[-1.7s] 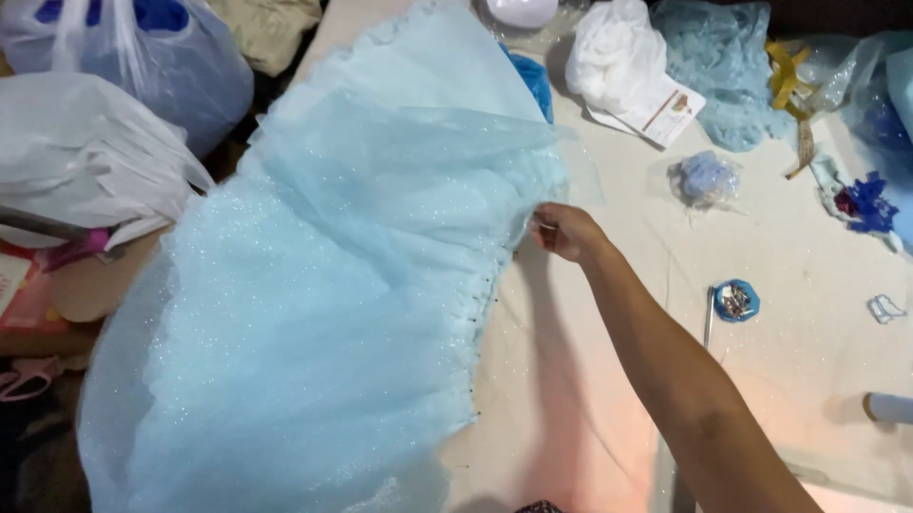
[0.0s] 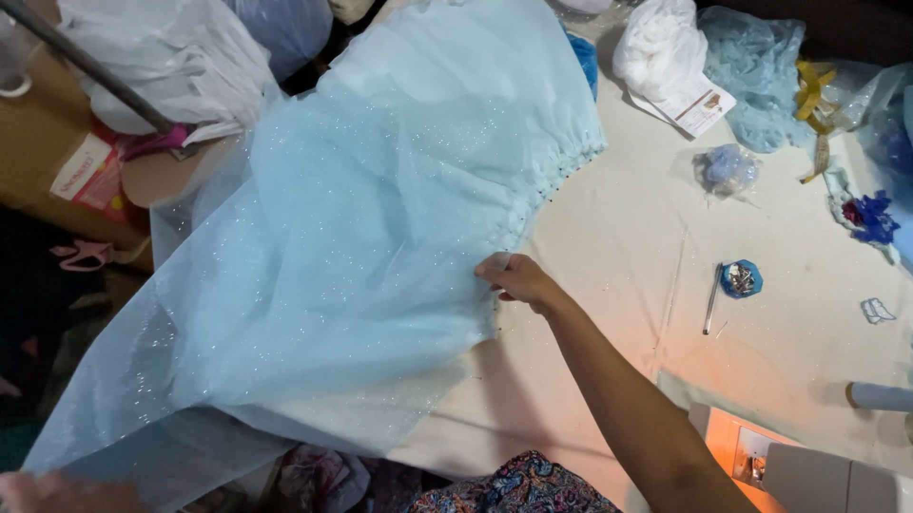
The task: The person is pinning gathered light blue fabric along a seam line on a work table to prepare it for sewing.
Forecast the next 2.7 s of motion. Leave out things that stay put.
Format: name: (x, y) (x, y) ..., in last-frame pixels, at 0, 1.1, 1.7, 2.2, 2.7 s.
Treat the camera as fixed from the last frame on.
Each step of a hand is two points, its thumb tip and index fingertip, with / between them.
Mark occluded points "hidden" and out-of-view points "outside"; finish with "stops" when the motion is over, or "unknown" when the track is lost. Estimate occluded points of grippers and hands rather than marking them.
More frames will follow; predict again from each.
sheer glittery light blue tulle sheet: (300, 285) (339, 222) (351, 228) (348, 214) (505, 179)
left hand: (111, 471)/(84, 478) (223, 479)/(203, 434) (160, 385)/(147, 385) (56, 343)/(60, 324) (490, 400)/(520, 382)
right hand: (478, 271)/(480, 272) outside outside outside outside/(911, 121)

